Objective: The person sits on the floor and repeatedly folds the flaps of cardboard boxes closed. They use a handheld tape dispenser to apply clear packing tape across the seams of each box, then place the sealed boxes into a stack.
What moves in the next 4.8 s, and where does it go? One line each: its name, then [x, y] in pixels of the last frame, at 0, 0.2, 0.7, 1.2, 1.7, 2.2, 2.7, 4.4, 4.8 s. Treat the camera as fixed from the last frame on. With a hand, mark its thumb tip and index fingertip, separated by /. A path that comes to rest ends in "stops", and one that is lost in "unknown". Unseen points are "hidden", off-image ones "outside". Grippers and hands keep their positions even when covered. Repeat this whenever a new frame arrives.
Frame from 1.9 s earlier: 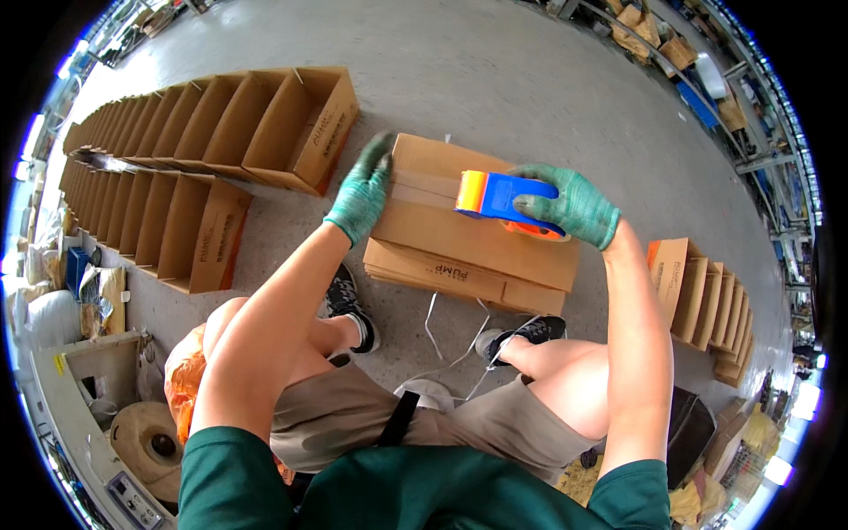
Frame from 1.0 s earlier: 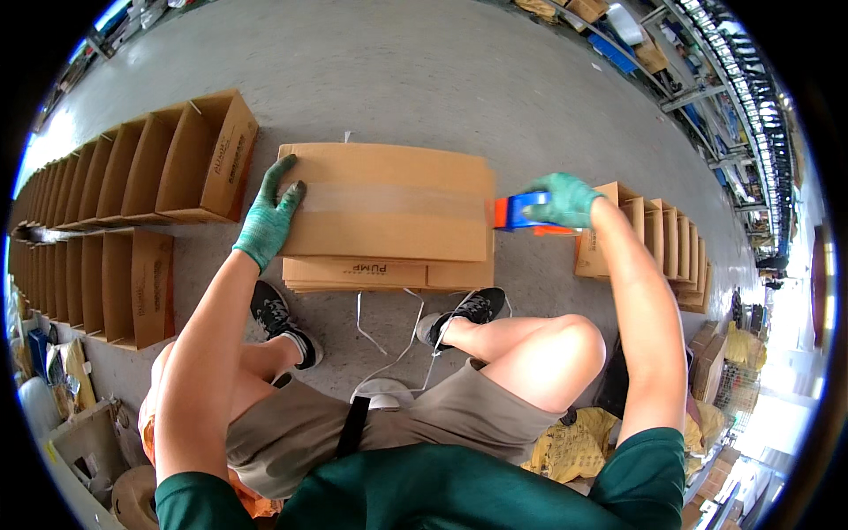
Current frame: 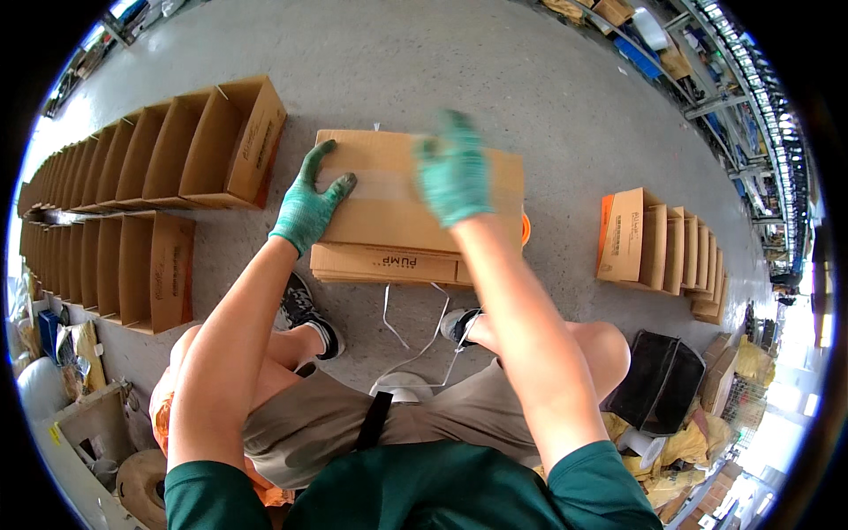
brown cardboard box with orange stripe: [413, 193] [415, 195] [404, 196] [419, 211] [613, 202] [609, 231] [626, 243] stops
brown cardboard box with orange stripe: [404, 264] [404, 264] [404, 264] [404, 264] [404, 264] [404, 264] [404, 264] [351, 146] [367, 159]
left hand: [346, 182]/[329, 148] [342, 177]/[326, 139] [297, 155]/[303, 180] [244, 47]/[282, 32] [289, 69]/[317, 61] [360, 116]/[365, 117] [365, 159]/[359, 162] [231, 163]/[232, 143] [210, 180]/[217, 169]
right hand: [426, 144]/[435, 120] [367, 157]/[378, 127] [533, 147]/[501, 142] [613, 185]/[579, 183] [633, 274]/[629, 270] [587, 260]/[599, 245] [623, 261]/[632, 264] [505, 169]/[514, 125] [497, 182]/[495, 155]

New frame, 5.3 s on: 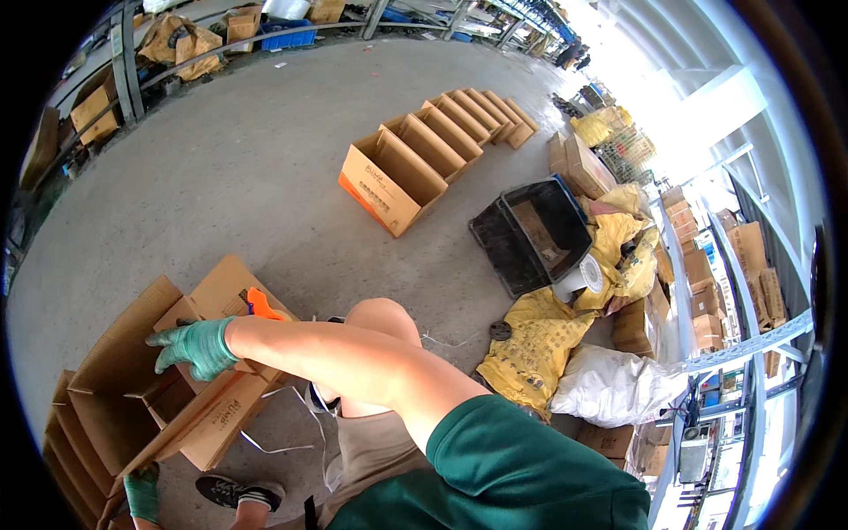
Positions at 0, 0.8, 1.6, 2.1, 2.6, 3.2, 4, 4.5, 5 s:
blue and orange tape dispenser: [264, 307] [264, 307] [264, 307] [273, 328] [190, 268] [162, 371] [160, 376] [143, 387] [153, 378]
brown cardboard box with orange stripe: [162, 378] [173, 377] [185, 379] [185, 385] [183, 386] [165, 405] stops
left hand: [142, 464]/[137, 452] [142, 424]/[108, 415] [135, 431]/[118, 416] [140, 435]/[120, 421] [141, 431]/[121, 418] [135, 419]/[126, 410] [150, 370]/[159, 360] [148, 370]/[154, 357] [149, 381]/[156, 383]
right hand: [196, 369]/[179, 372] [167, 286]/[177, 254] [199, 337]/[186, 307] [255, 324]/[256, 317] [205, 247]/[200, 234] [176, 350]/[170, 328] [174, 351]/[169, 340] [162, 365]/[154, 351] [169, 365]/[161, 345]

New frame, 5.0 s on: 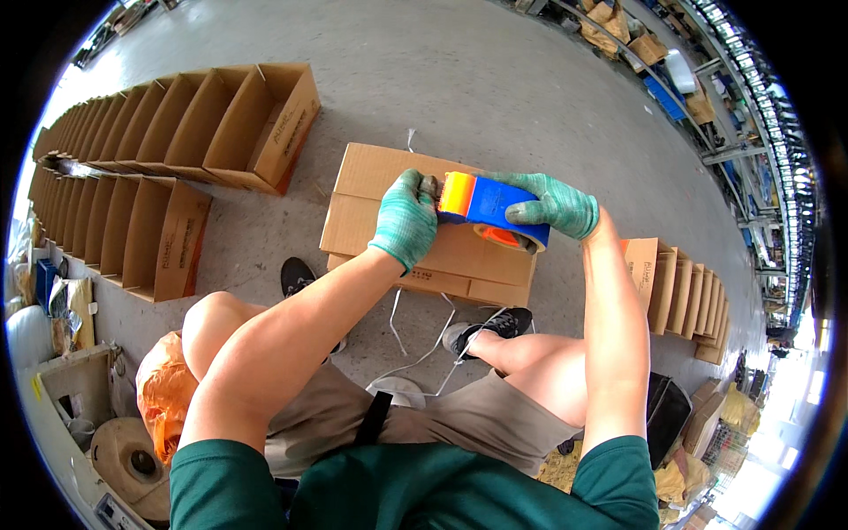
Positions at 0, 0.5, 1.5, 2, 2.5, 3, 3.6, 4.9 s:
blue and orange tape dispenser: [494, 209] [477, 207] [568, 230] [586, 247] [535, 239] hidden hidden [546, 306]
brown cardboard box with orange stripe: [424, 216] [424, 216] [442, 215] [444, 215] [437, 215] [440, 212] [443, 211] [436, 62]
left hand: [427, 181]/[426, 190] [293, 179]/[302, 185] [359, 174]/[369, 160] [374, 191]/[365, 159] [379, 198]/[365, 158] [380, 195]/[365, 158] [357, 171]/[343, 163] [300, 71]/[283, 43]
right hand: [509, 219]/[485, 186] [482, 216]/[467, 187] [579, 239]/[563, 217] [592, 251]/[587, 238] [516, 230]/[516, 233] [535, 177]/[544, 170] [528, 184]/[531, 177] [452, 168]/[526, 105]

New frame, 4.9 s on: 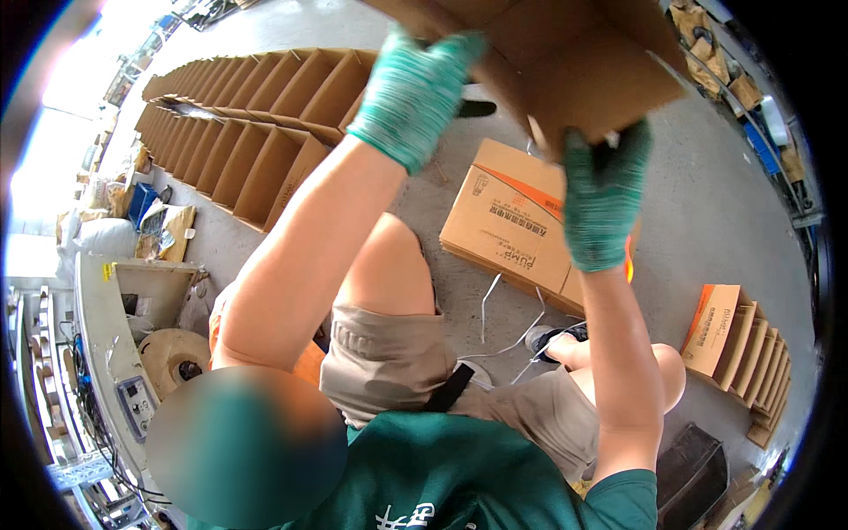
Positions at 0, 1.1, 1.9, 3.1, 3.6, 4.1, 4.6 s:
blue and orange tape dispenser: [629, 269] [614, 255] [618, 265] [615, 291] stops
brown cardboard box with orange stripe: [556, 60] [333, 200] stops
brown cardboard box with orange stripe: [530, 225] [530, 225] [564, 227] [551, 161] [570, 145] [579, 183] [556, 189]
left hand: [468, 46]/[450, 29] [331, 158]/[329, 145] [473, 185]/[471, 175] [421, 120]/[427, 106] [428, 153]/[436, 129] [477, 186]/[491, 140] [487, 170]/[466, 120]
right hand: [566, 138]/[620, 102] [624, 233]/[638, 212] [599, 281]/[597, 268] [641, 206]/[657, 167] [640, 213]/[637, 206] [599, 227]/[589, 204] [634, 183]/[636, 173]

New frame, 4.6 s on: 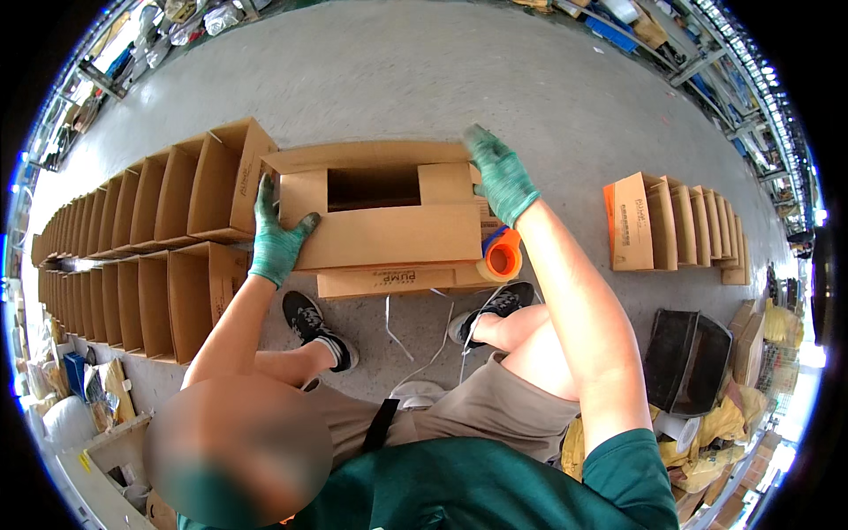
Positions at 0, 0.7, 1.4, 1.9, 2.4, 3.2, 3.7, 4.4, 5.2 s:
blue and orange tape dispenser: [500, 254] [500, 254] [509, 207] [383, 194] [412, 203] [421, 200] [382, 206] [371, 211] [548, 214]
brown cardboard box with orange stripe: [375, 209] [386, 218] [389, 217] [386, 220] [376, 225] [359, 220] [372, 222] [381, 223] [391, 219]
left hand: [316, 217]/[275, 179] [298, 215]/[296, 186] [299, 215]/[301, 184] [299, 215]/[298, 186] [301, 210]/[309, 177] [388, 183]/[415, 197] [266, 207]/[275, 212] [291, 204]/[291, 187] [315, 206]/[305, 184]
right hand: [464, 148]/[467, 134] [444, 196]/[460, 158] [493, 218]/[492, 210] [416, 180]/[408, 156] [450, 202]/[426, 183] [453, 204]/[435, 173] [409, 210]/[397, 187] [387, 212]/[384, 190] [558, 216]/[557, 204]

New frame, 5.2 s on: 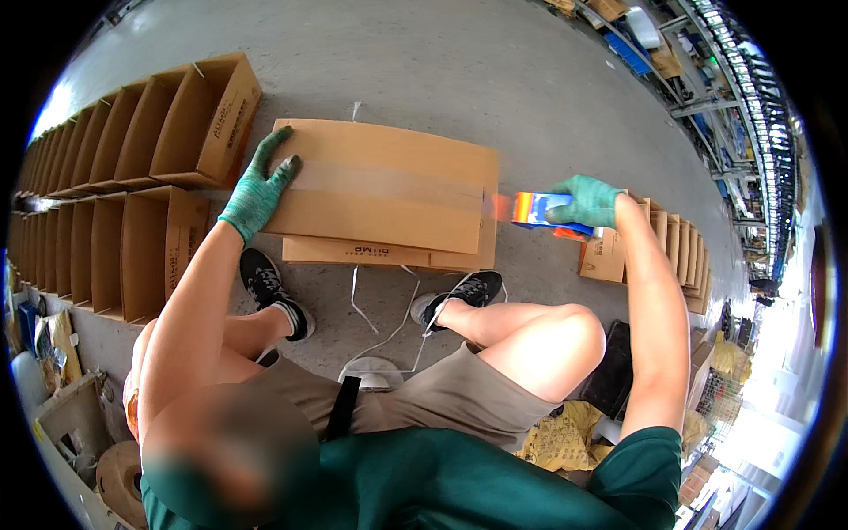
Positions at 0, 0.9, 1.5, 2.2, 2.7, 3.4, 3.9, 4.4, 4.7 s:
blue and orange tape dispenser: [546, 215] hidden hidden hidden [499, 221] [474, 205] [466, 205] [489, 208] [495, 218]
brown cardboard box with orange stripe: [378, 187] [380, 185] [376, 184] [438, 155] [595, 224] [592, 239] stops
brown cardboard box with orange stripe: [387, 253] [387, 253] [387, 253] [387, 253] [387, 253] [386, 200] [386, 200] [358, 171] [346, 139]
left hand: [299, 160]/[291, 134] [313, 168]/[297, 130] [282, 156]/[272, 132] [210, 58]/[265, 34] [319, 68]/[330, 59] [288, 208]/[286, 198] [280, 196]/[277, 188] [254, 150]/[254, 135] [207, 157]/[203, 135]
right hand: [553, 217]/[552, 205] [485, 185]/[481, 188] [435, 153]/[454, 129] [576, 222]/[560, 179] [609, 281]/[603, 281] [457, 242]/[454, 213] [440, 223]/[437, 223] [453, 211]/[451, 215] [460, 217]/[463, 215]

